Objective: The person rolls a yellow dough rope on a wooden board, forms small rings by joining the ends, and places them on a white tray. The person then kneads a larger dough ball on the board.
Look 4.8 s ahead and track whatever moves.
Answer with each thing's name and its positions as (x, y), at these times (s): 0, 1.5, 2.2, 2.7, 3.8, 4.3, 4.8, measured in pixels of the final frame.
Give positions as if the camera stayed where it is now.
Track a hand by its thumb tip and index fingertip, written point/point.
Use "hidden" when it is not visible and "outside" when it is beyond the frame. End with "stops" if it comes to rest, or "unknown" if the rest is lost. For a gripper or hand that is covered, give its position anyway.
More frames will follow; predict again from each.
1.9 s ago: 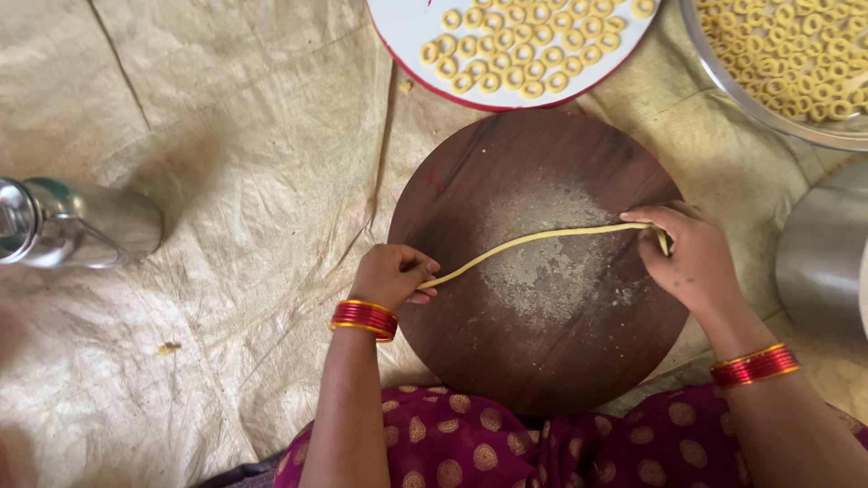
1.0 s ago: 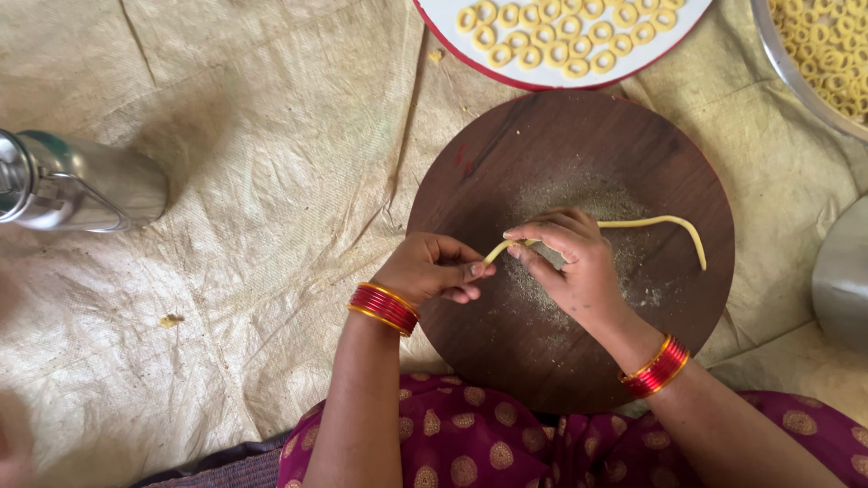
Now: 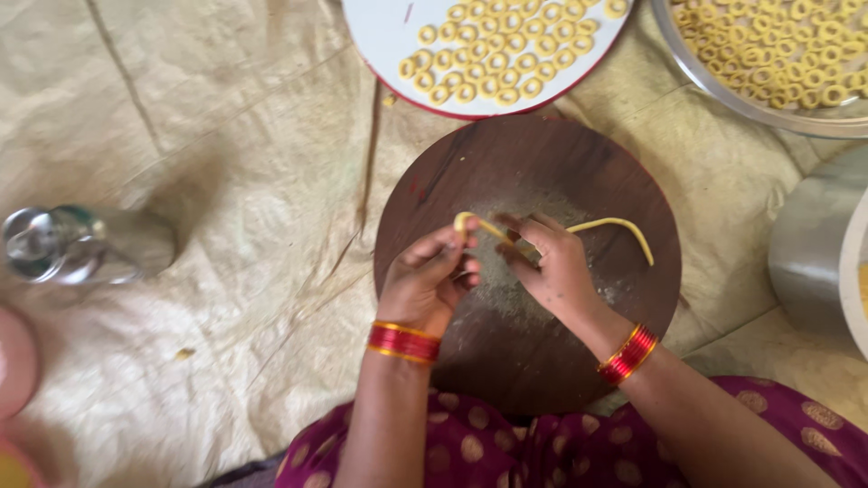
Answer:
small yellow dough ring: hidden hidden (483, 222) hidden (431, 225) (427, 230) (421, 232)
left hand: (457, 240)/(467, 228) (477, 235)/(472, 219) (483, 241)/(480, 223) (488, 254)/(489, 243) (450, 242)/(430, 231) (435, 238)/(423, 235) (495, 251)/(493, 227)
right hand: (505, 250)/(501, 220) (496, 245)/(489, 229) (502, 239)/(497, 226) (499, 251)/(490, 234) (536, 216)/(538, 201) (524, 234)/(527, 214) (508, 249)/(508, 233)

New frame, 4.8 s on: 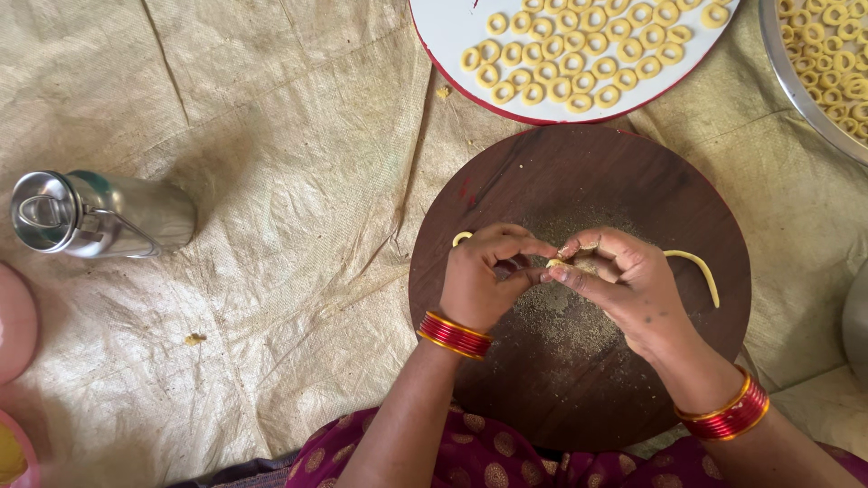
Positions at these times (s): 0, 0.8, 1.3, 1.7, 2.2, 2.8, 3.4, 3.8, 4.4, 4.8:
yellow dough rope: (637, 255) (631, 259) (624, 258) (627, 254) (628, 254) (622, 266) (616, 274) (632, 267) (647, 263) (647, 265)
small yellow dough ring: hidden hidden hidden hidden hidden hidden hidden (565, 245) (543, 242) (521, 236)
left hand: (549, 274)/(550, 249) (499, 278)/(516, 269) (524, 264)/(524, 253) (535, 284)/(543, 288) (533, 278)/(539, 279) (536, 268)/(542, 263) (541, 259)/(541, 240) (553, 259)/(556, 242) (537, 255)/(539, 238) (519, 251)/(515, 238)
right hand: (564, 272)/(565, 255) (543, 306)/(543, 277) (561, 284)/(562, 259) (583, 257)/(581, 234) (583, 257)/(579, 235) (575, 269)/(571, 253) (561, 277)/(563, 257) (570, 271)/(561, 262) (595, 256)/(588, 246) (599, 254)/(593, 244)

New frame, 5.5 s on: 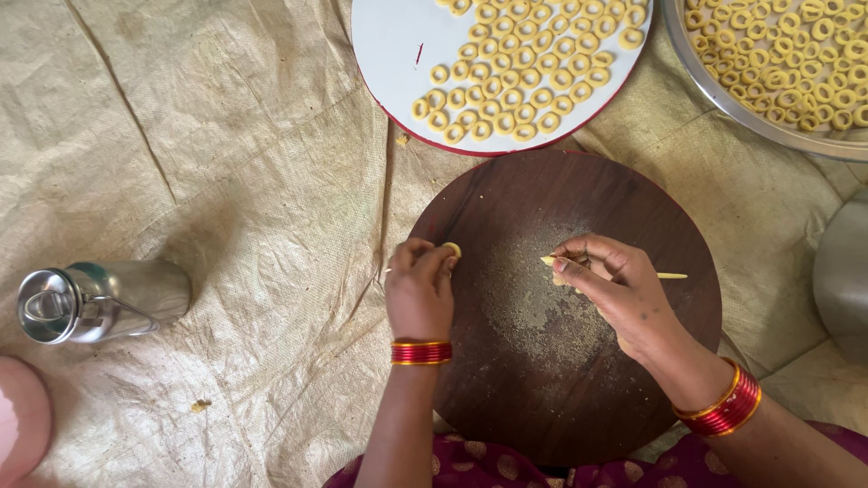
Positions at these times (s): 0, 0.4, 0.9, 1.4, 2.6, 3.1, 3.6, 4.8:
yellow dough rope: (604, 272) (602, 273) (595, 279) (593, 279) (571, 282) (558, 290) (570, 290) (579, 274)
small yellow dough ring: hidden hidden hidden hidden hidden hidden (523, 268) (484, 259)
left hand: (451, 258)/(447, 251) (456, 269)/(449, 265) (529, 292)/(532, 269) (516, 283)/(515, 267) (506, 286)/(517, 285) (510, 279)/(511, 263) (511, 278)/(520, 268) (484, 271)/(480, 260)
right hand: (556, 270)/(550, 262) (553, 275)/(547, 264) (541, 291)/(543, 259) (539, 298)/(536, 272) (540, 297)/(542, 270) (531, 295)/(530, 278) (534, 292)/(527, 279) (572, 265)/(565, 257)

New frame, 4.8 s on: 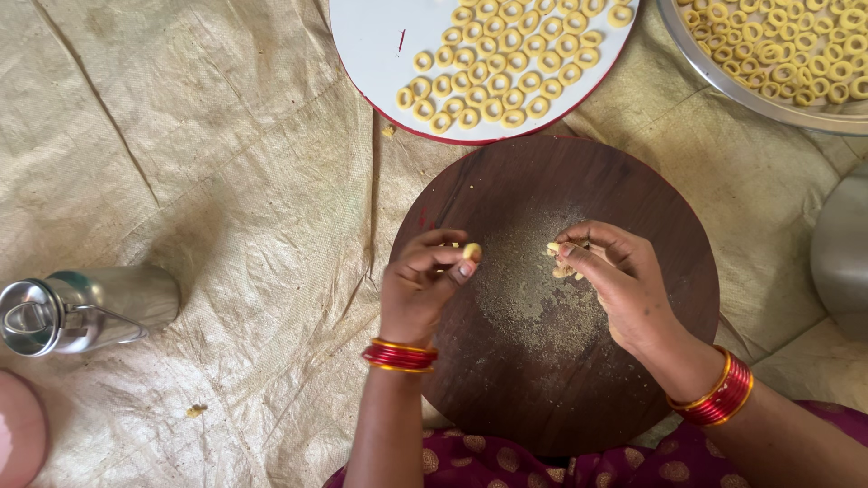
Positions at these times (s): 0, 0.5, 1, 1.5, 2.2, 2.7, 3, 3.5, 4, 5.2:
yellow dough rope: (570, 263) (568, 264) (554, 263) (542, 286) (541, 261) (544, 259) (550, 268) (558, 258) (560, 251) (523, 282)
small yellow dough ring: (471, 252) (413, 252) (425, 250) stops
left hand: (472, 264)/(467, 253) (417, 253)/(414, 251) (412, 248)/(418, 227) (502, 277)/(510, 272) (494, 286)/(498, 272) (506, 292)/(512, 293) (515, 309)/(512, 307) (520, 313)/(523, 310) (519, 310)/(525, 308) (505, 272)/(500, 258)
right hand: (562, 253)/(555, 246) (561, 255)/(554, 247) (551, 261)/(540, 252) (575, 238)/(525, 267) (549, 273)/(535, 254) (552, 273)/(532, 249) (556, 280)/(539, 252) (566, 270)/(551, 247) (566, 262)/(559, 242) (535, 289)/(521, 274)

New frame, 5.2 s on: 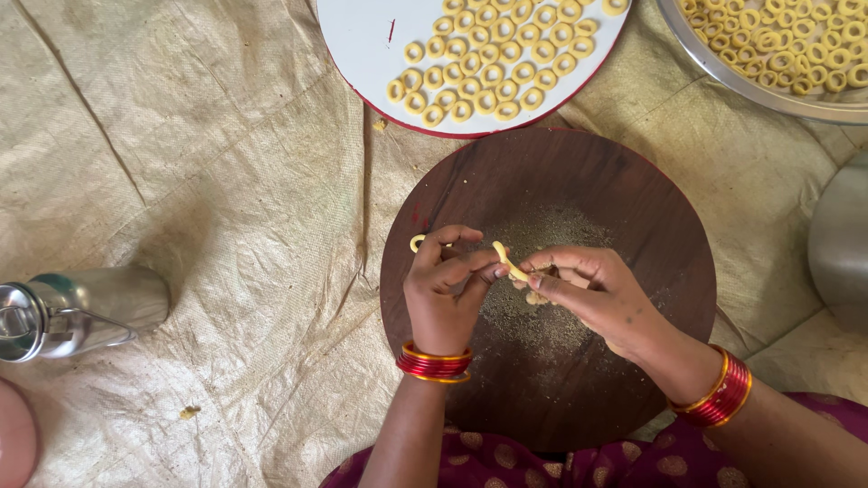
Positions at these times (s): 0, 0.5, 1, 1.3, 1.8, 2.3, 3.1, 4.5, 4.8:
yellow dough rope: (522, 277) (541, 277) (587, 265) (590, 265) (587, 267) (584, 266) (548, 292) (544, 270) (532, 287)
small yellow dough ring: hidden (514, 266) (503, 259) (499, 261) (468, 250) (405, 265) stops
left hand: (505, 266)/(499, 252) (507, 276)/(512, 267) (501, 277)/(502, 260) (496, 279)/(493, 266) (458, 261)/(458, 248) (408, 260)/(399, 269) (516, 280)/(518, 272) (505, 288)/(518, 274) (508, 280)/(505, 264)
right hand: (535, 283)/(520, 268) (532, 285)/(528, 286) (579, 237)/(575, 243) (581, 237)/(579, 243) (577, 240)/(576, 245) (576, 240)/(575, 248) (542, 263)/(525, 291) (551, 276)/(543, 261) (527, 304)/(521, 283)

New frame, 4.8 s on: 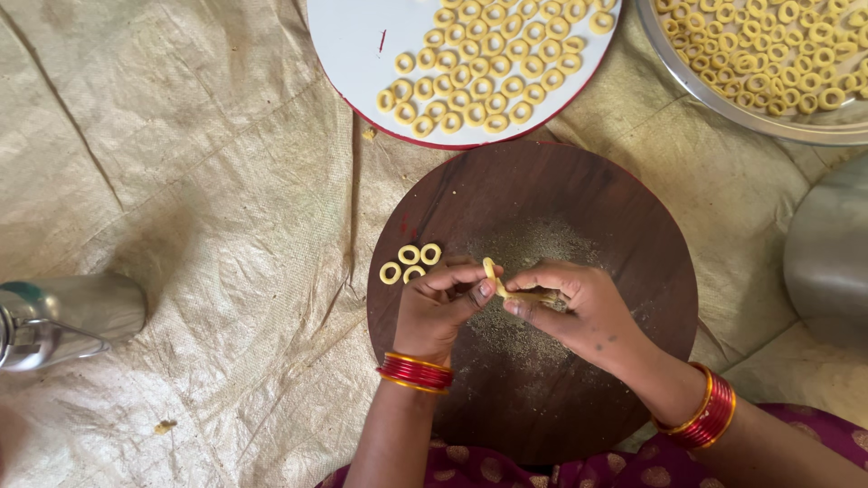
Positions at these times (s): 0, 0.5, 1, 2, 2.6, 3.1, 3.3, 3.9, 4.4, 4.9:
yellow dough rope: (515, 294) (525, 291) (542, 292) (562, 273) (560, 275) (533, 290) (527, 301) (529, 291) (528, 284) (507, 286)
small yellow dough ring: hidden (502, 269) (497, 274) (416, 257) (390, 308) (403, 301) (410, 297) stops
left hand: (492, 287)/(490, 271) (499, 286)/(501, 266) (492, 285)/(492, 275) (417, 266)/(414, 263) (395, 302)/(390, 313) (462, 290)/(475, 265) (508, 294)/(514, 287) (506, 300)/(506, 276) (511, 317)/(519, 311) (495, 301)/(505, 287)
right hand: (511, 311)/(505, 290) (513, 302)/(501, 292) (523, 298)/(516, 291) (554, 272)/(547, 262) (553, 276)/(544, 265) (548, 273)/(517, 285) (534, 310)/(512, 297) (546, 297)/(535, 271) (553, 284)/(543, 267) (534, 305)/(531, 293)

